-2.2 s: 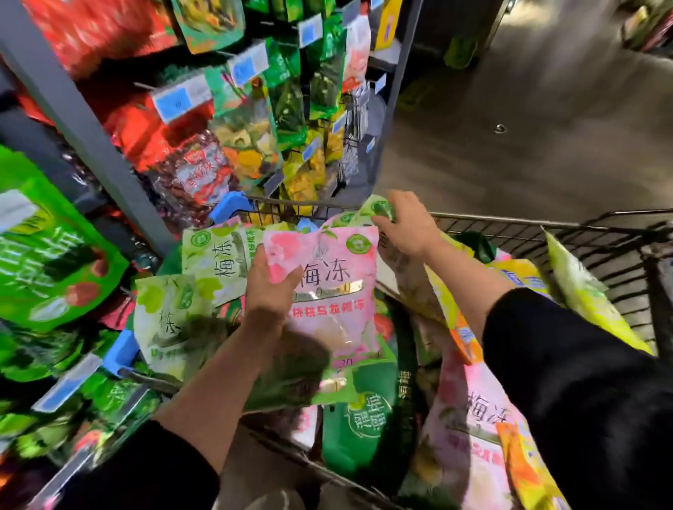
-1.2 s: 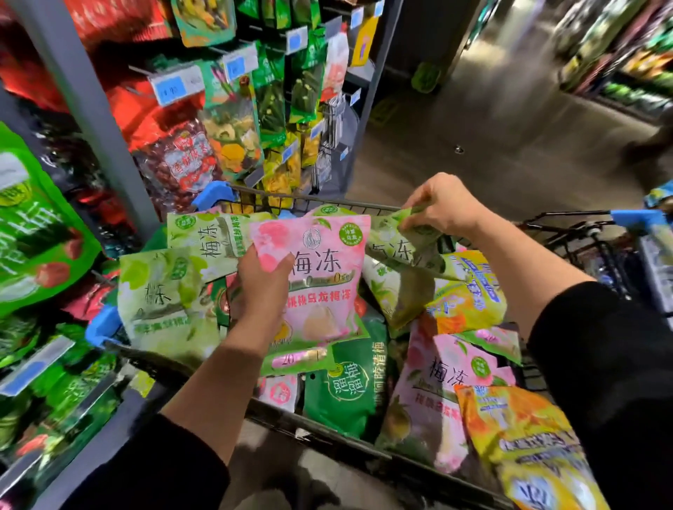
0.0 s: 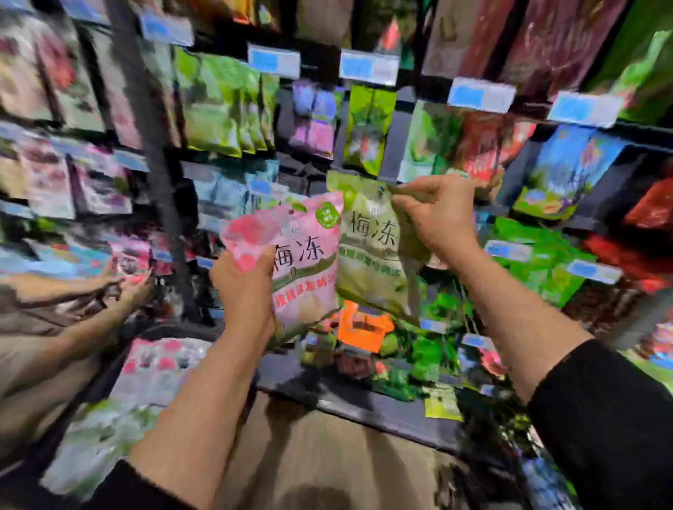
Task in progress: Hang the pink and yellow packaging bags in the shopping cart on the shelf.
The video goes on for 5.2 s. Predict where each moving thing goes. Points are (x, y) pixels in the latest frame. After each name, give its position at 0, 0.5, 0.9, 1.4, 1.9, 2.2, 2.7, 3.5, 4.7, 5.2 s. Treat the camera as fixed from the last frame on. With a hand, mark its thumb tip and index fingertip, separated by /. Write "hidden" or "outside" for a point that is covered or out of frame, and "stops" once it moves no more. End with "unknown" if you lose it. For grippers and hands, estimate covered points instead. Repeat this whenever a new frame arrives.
pink peach jelly bag: (294, 268) (114, 191) (150, 146) (165, 138) (169, 135) (176, 133) (219, 47) outside outside outside
green apple jelly bag: (379, 247) (190, 157) (199, 113) (201, 105) (213, 107) (212, 94) stops
left hand: (273, 251)/(261, 248) (87, 175)/(80, 181) (128, 129)/(120, 133) (143, 123)/(139, 117) (150, 122)/(145, 118) (159, 119)/(153, 114) (199, 16)/(195, 5) outside outside outside
right hand: (392, 196)/(395, 190) (194, 99)/(205, 96) (201, 71)/(205, 66) (201, 65)/(207, 72) (218, 69)/(231, 68) (185, 79)/(197, 71) outside outside outside outside

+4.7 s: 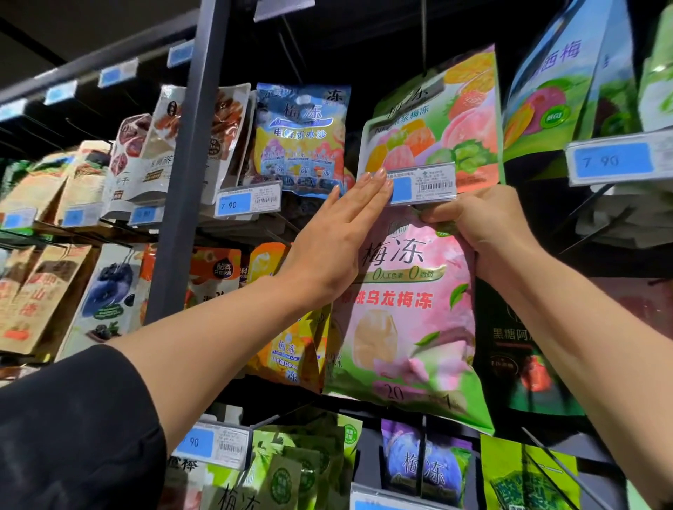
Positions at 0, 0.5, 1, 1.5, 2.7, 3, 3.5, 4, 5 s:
pink peach jelly bag: (405, 310) (407, 320) (418, 317) (402, 316) stops
left hand: (339, 231)/(382, 178) (344, 237)/(386, 180) (350, 250)/(387, 187) outside unknown
right hand: (420, 225)/(417, 198) (425, 230)/(424, 224) (444, 259)/(456, 245) outside unknown

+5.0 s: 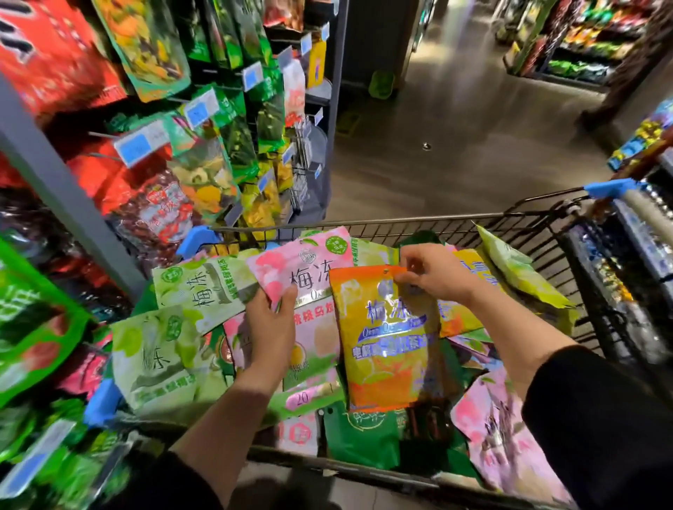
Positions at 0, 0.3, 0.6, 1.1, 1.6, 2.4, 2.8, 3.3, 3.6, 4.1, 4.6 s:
pink peach jelly bag: (307, 300) (301, 322) outside hidden hidden hidden hidden hidden hidden hidden hidden
yellow-orange jelly bag: (389, 336) (386, 341) (277, 389) hidden hidden hidden hidden hidden hidden hidden hidden
left hand: (292, 283)/(290, 280) (284, 310)/(291, 330) outside unknown
right hand: (397, 278)/(409, 278) (390, 285)/(399, 286) (255, 305)/(265, 305) unknown

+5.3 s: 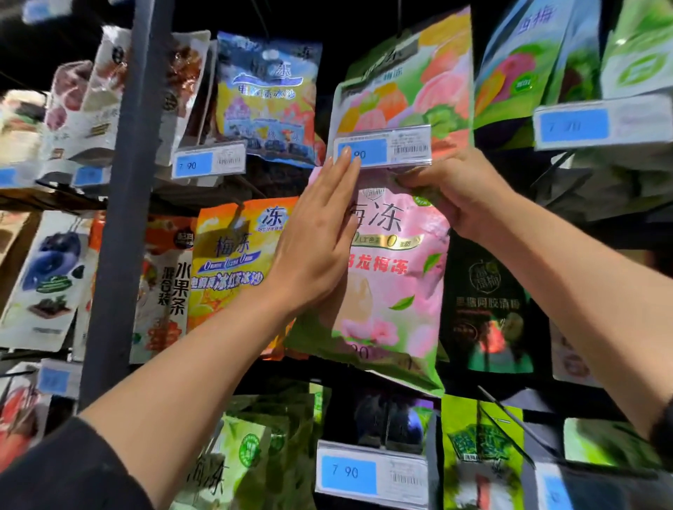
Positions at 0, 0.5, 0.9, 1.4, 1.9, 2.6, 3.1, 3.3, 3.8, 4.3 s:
pink peach jelly bag: (376, 273) (392, 280) (383, 280) (378, 283) (379, 279) (378, 274) (396, 274) (390, 277) (371, 290) (399, 288)
left hand: (352, 211)/(353, 157) (352, 223)/(354, 161) (340, 216)/(348, 160) (334, 219)/(350, 159) (334, 217)/(350, 158) (332, 220)/(348, 157) (336, 216)/(350, 155) (333, 222)/(351, 158) (323, 231)/(348, 160) (365, 259)/(362, 190)
right hand: (393, 188)/(386, 159) (393, 187)/(391, 173) (390, 186)/(382, 161) (392, 192)/(386, 166) (384, 186)/(384, 156) (377, 181)/(379, 156) (373, 176)/(377, 148) (374, 177)/(372, 153) (396, 222)/(402, 216) (466, 245)/(465, 228)

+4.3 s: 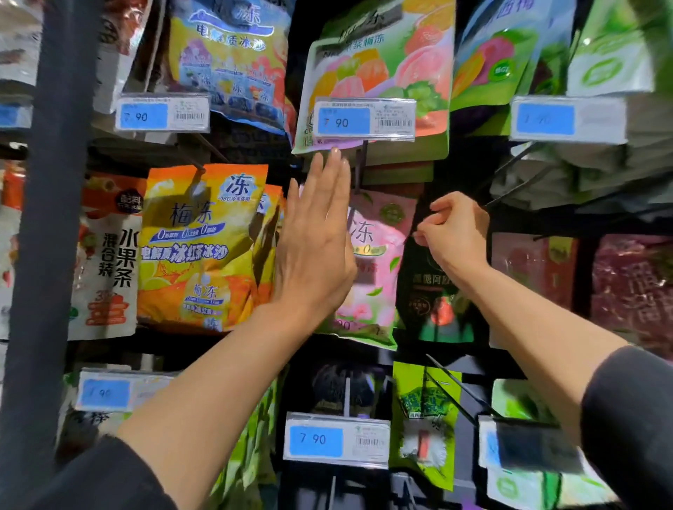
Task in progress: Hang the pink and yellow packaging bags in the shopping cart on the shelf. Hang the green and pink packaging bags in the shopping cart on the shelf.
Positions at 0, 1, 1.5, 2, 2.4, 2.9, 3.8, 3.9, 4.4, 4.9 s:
green apple jelly bag: hidden hidden hidden hidden hidden hidden outside outside outside (316, 423)
pink peach jelly bag: hidden hidden hidden hidden hidden hidden hidden hidden outside (375, 231)

